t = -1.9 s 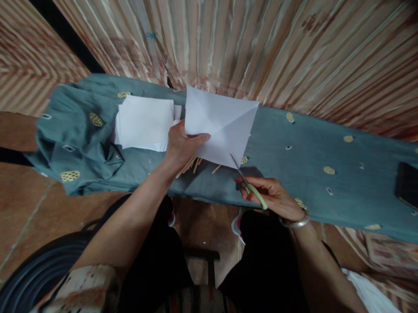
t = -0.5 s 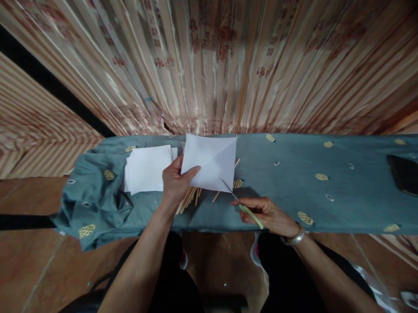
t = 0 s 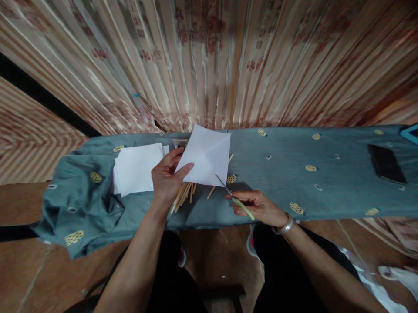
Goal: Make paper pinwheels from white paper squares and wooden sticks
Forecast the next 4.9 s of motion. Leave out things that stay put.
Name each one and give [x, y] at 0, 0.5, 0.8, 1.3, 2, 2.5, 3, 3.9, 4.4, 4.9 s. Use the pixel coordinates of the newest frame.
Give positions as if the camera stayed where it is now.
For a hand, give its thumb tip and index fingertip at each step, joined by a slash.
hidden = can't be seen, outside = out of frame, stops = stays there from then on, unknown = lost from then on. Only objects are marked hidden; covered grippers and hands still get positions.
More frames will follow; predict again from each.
creased white paper square: [206, 156] [205, 157] [203, 154] [203, 154] [206, 158] [210, 160] [213, 162] [215, 163] stops
left hand: [196, 164]/[184, 149] [192, 162]/[185, 152] [191, 161]/[184, 153] [191, 161]/[183, 151] [195, 164]/[188, 154] [198, 166]/[191, 156] [200, 168]/[194, 157] stops
right hand: [232, 213]/[224, 201] [228, 214]/[220, 199] [226, 215]/[219, 200] [226, 213]/[219, 200] [226, 213]/[220, 199] [225, 213]/[221, 202] [226, 212]/[226, 204] [227, 212]/[228, 207] [229, 208]/[231, 211] [229, 210]/[228, 209]

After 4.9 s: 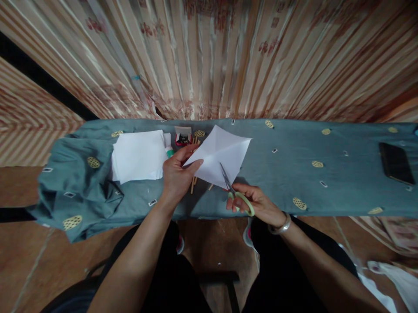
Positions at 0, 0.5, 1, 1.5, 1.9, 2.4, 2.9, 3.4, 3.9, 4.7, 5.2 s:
creased white paper square: [219, 156] [219, 155] [221, 156] [220, 155] [218, 154] [219, 154] [220, 156] [208, 152] [227, 175] [236, 148] [215, 144]
green-handled scissors: [233, 190] [234, 189] [233, 189] [233, 189] [232, 189] [233, 188] [232, 189] [257, 173] [279, 162] [265, 150] [247, 165]
left hand: [205, 160]/[199, 146] [207, 163]/[200, 147] [208, 162]/[201, 147] [207, 162]/[200, 147] [206, 161]/[198, 147] [206, 162]/[199, 148] [206, 162]/[198, 147] [196, 159]/[190, 147] [214, 177]/[213, 164] [242, 177]/[235, 162] [215, 155]/[210, 152]
right hand: [232, 202]/[230, 200] [232, 202]/[225, 192] [231, 201]/[224, 194] [229, 201]/[225, 196] [229, 202]/[227, 198] [229, 203]/[224, 193] [229, 201]/[228, 197] [253, 184]/[247, 177] [262, 172]/[272, 151] [251, 158]/[258, 149] [234, 174]/[235, 164]

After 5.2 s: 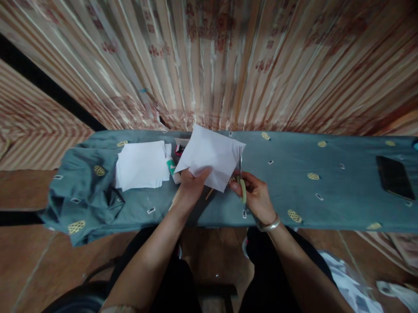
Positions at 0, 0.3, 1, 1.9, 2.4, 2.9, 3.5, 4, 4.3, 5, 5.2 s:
creased white paper square: [211, 156] [194, 148] [202, 150] [202, 150] [200, 149] [202, 151] [204, 152] [205, 153] [206, 155] [210, 157] [210, 157]
green-handled scissors: [241, 177] [229, 197] [220, 203] [221, 202] [220, 201] [221, 200] [220, 198] stops
left hand: [211, 167]/[207, 164] [197, 157]/[193, 155] [203, 161]/[199, 158] [204, 161]/[199, 160] [203, 161]/[199, 162] [204, 162]/[200, 162] [206, 163]/[201, 164] [204, 163]/[202, 163] [206, 167]/[202, 166] [208, 169]/[204, 169] [208, 169]/[203, 168]
right hand: [228, 186]/[231, 176] [220, 209]/[220, 198] [212, 214]/[211, 209] [212, 214]/[213, 208] [212, 215]/[213, 207] [212, 213]/[212, 206] [212, 211]/[212, 204] [213, 209]/[213, 203] stops

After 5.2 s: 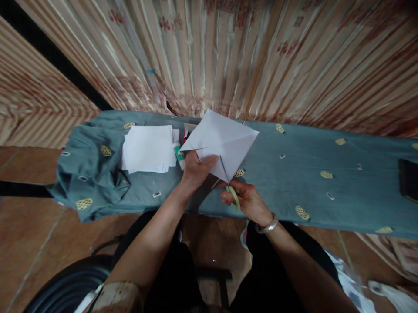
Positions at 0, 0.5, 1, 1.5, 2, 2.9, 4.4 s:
creased white paper square: [220, 144] [222, 147] [224, 149] [224, 148] [215, 142] [238, 183] [203, 135]
green-handled scissors: [229, 184] [230, 184] [231, 184] [231, 184] [231, 185] [267, 163] [233, 188]
left hand: [217, 157]/[212, 156] [220, 159]/[215, 158] [221, 161]/[216, 160] [221, 161]/[216, 160] [213, 154]/[208, 148] [229, 189]/[230, 182] [188, 140]/[189, 132]
right hand: [219, 195]/[219, 191] [221, 193]/[219, 189] [221, 192]/[221, 191] [222, 192]/[221, 192] [225, 198]/[223, 193] [253, 174]/[251, 165] [226, 200]/[222, 195]

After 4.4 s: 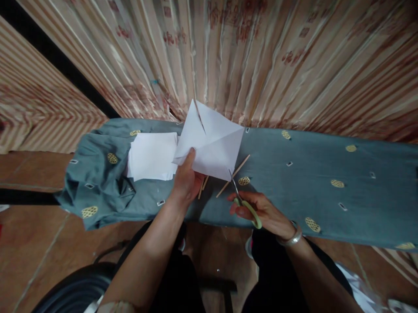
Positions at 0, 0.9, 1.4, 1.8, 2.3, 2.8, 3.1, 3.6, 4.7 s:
creased white paper square: [209, 143] [215, 145] [215, 145] [213, 145] [212, 145] [218, 149] [217, 149] [222, 152] [223, 155]
left hand: [193, 148]/[194, 140] [199, 151]/[201, 145] [200, 152]/[201, 144] [198, 151]/[200, 144] [199, 150]/[197, 143] [203, 154]/[203, 147] [203, 153]/[203, 146] [207, 155]/[206, 151] [209, 158]/[210, 156]

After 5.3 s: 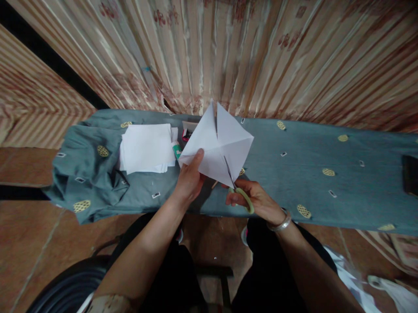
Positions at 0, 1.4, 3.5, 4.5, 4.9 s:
creased white paper square: [218, 145] [217, 146] [237, 183] [242, 153] [227, 152]
green-handled scissors: [234, 186] [234, 184] [274, 169] [279, 156] [262, 161]
left hand: [204, 149]/[203, 145] [204, 149]/[202, 145] [220, 174]/[216, 164] [246, 174]/[240, 160] [226, 165]/[221, 157]
right hand: [228, 197]/[227, 196] [225, 196]/[226, 192] [256, 183]/[257, 171] [257, 160]/[261, 158] [241, 168]/[246, 167]

